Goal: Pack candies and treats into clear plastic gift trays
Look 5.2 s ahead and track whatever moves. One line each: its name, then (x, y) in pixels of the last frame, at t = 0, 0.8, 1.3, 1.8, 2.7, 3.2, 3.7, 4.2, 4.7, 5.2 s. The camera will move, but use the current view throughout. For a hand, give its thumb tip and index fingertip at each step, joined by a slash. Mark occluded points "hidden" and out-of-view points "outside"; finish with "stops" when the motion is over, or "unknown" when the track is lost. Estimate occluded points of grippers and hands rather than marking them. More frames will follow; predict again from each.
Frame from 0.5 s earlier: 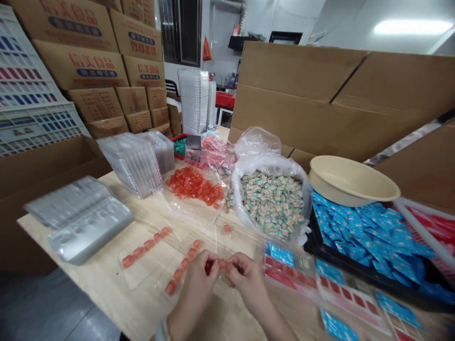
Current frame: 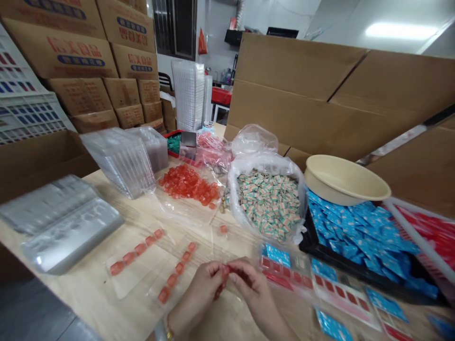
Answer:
handful of red wrapped candies: (224, 274) (217, 259) (225, 285) (225, 286) (223, 245) (224, 240) (224, 240) hidden hidden hidden
handful of red wrapped candies: hidden hidden hidden hidden hidden (212, 201) (207, 205) (221, 232) (236, 340) (237, 340)
left hand: (231, 265)/(226, 281) (220, 259)/(221, 252) (230, 282)/(224, 273) (227, 278)/(229, 272) (216, 247)/(221, 240) (207, 208)/(211, 209) (204, 205)/(208, 204) (225, 233)/(227, 232) outside outside/(246, 340)
right hand: (230, 274)/(226, 269) (226, 249)/(222, 250) (223, 283)/(231, 288) (231, 287)/(225, 281) (230, 250)/(223, 248) (218, 198)/(214, 197) (211, 210)/(207, 206) (228, 232)/(226, 226) (248, 321)/(240, 324) (250, 327)/(242, 328)

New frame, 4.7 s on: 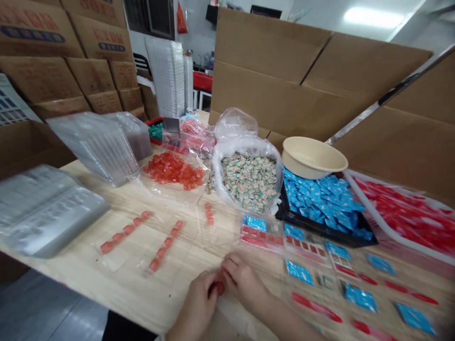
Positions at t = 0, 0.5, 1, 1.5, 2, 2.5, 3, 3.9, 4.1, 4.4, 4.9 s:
handful of red wrapped candies: (218, 286) (219, 286) (217, 283) (211, 228) hidden hidden hidden hidden hidden hidden hidden
handful of red wrapped candies: hidden hidden hidden hidden hidden (193, 180) (188, 185) (210, 235) (211, 235) (212, 237) (210, 241)
left hand: (215, 288)/(225, 289) (216, 288)/(227, 285) (215, 288)/(221, 287) (208, 238)/(212, 233) (190, 192)/(193, 193) (189, 186)/(192, 189) (182, 177)/(185, 182) (208, 231)/(206, 239) (208, 233)/(207, 240) (208, 235)/(208, 240) (213, 234)/(214, 241)
right hand: (228, 272)/(222, 275) (229, 275)/(222, 277) (226, 271)/(217, 266) (217, 230)/(214, 230) (215, 207)/(212, 208) (199, 184)/(197, 183) (195, 187)/(193, 189) (222, 236)/(217, 240) (221, 234)/(217, 238) (220, 229)/(218, 235) (219, 243)/(214, 237)

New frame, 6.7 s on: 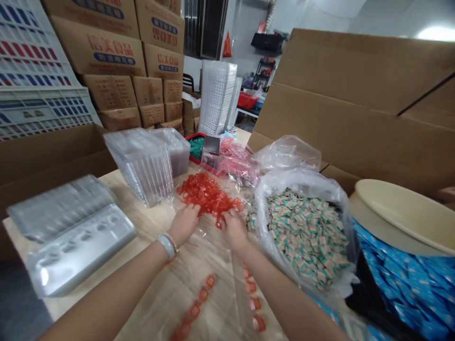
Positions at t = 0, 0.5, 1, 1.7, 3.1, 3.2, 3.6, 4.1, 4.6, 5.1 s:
red wrapped candy: hidden hidden hidden (213, 229) (213, 229) (213, 229) (213, 229) (213, 229) (210, 227) (284, 323)
handful of red wrapped candies: (219, 221) (217, 224) (212, 223) (239, 253) outside outside outside outside outside outside
left hand: (196, 217)/(199, 214) (206, 221)/(208, 220) (203, 225)/(214, 224) (237, 256)/(240, 258) outside outside outside outside (220, 237)/(221, 232) outside/(295, 336)
right hand: (222, 220)/(220, 218) (222, 224)/(220, 222) (218, 225)/(214, 223) (241, 250)/(247, 254) outside outside outside outside outside outside/(293, 328)

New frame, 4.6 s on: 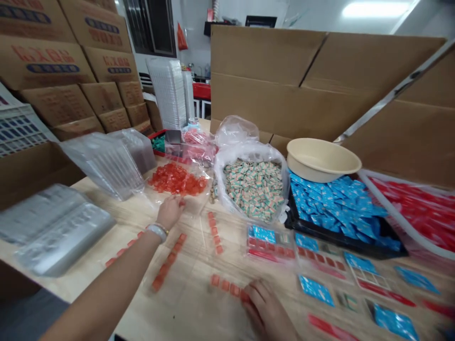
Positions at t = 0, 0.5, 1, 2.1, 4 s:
clear candy insert tray: (230, 296) (230, 296) (230, 296) (229, 293) outside
red wrapped candy: (179, 203) (225, 239) (269, 316) hidden hidden
left hand: (185, 206)/(186, 203) (226, 242)/(226, 240) (277, 330)/(274, 334) outside (217, 267)/(222, 264)
right hand: (248, 299)/(240, 296) (228, 240)/(224, 237) (268, 312)/(274, 325) (254, 326)/(249, 300) (229, 267)/(223, 249)

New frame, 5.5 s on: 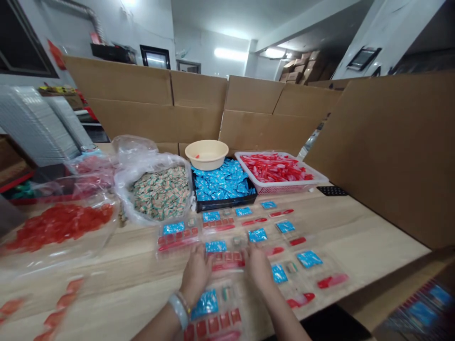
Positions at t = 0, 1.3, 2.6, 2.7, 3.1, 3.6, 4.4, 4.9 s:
clear candy insert tray: (60, 309) (60, 309) (164, 317) (163, 309) (184, 298) (263, 308) (264, 300) (236, 266)
clear candy insert tray: (227, 258) (173, 236) stops
clear candy insert tray: (212, 322) (176, 243) hidden hidden hidden hidden hidden hidden
clear gift tray with blue packet: (226, 256) (173, 234) stops
clear gift tray with blue packet: (212, 315) (169, 242) hidden hidden hidden hidden hidden hidden
clear gift tray with blue packet: (288, 284) (288, 284) (288, 284) (288, 284) (288, 284) (288, 284) (267, 294) (235, 264)
left hand: (211, 256)/(210, 250) (155, 232)/(154, 221) unknown
right hand: (246, 248)/(245, 245) (192, 224)/(195, 218) (187, 299)/(187, 286) (184, 291)/(186, 275) (208, 285)/(210, 279) (299, 300)/(294, 289) unknown

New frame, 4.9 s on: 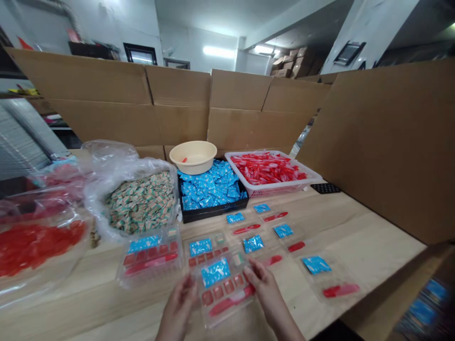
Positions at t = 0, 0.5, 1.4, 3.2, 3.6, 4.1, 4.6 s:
clear candy insert tray: outside outside outside (209, 299) (268, 251) (261, 264) (256, 262)
clear candy insert tray: (225, 287) (214, 262) (211, 247) (209, 231) stops
clear gift tray with blue packet: (224, 285) (214, 260) (214, 245) (209, 229) stops
clear gift tray with blue packet: (261, 251) (261, 251) (261, 251) (261, 251) (261, 251) (257, 260) (252, 258)
left hand: (198, 283)/(192, 274) (199, 272)/(194, 262) (161, 282)/(168, 248) (189, 306)/(195, 295) (250, 255)/(248, 250) (244, 261)/(237, 250) (236, 265)/(231, 248)
right hand: (242, 266)/(240, 256) (232, 248)/(230, 242) (223, 234)/(232, 224) (232, 288)/(232, 285) (281, 242)/(282, 246) (281, 258)/(281, 258) (275, 256)/(272, 251)

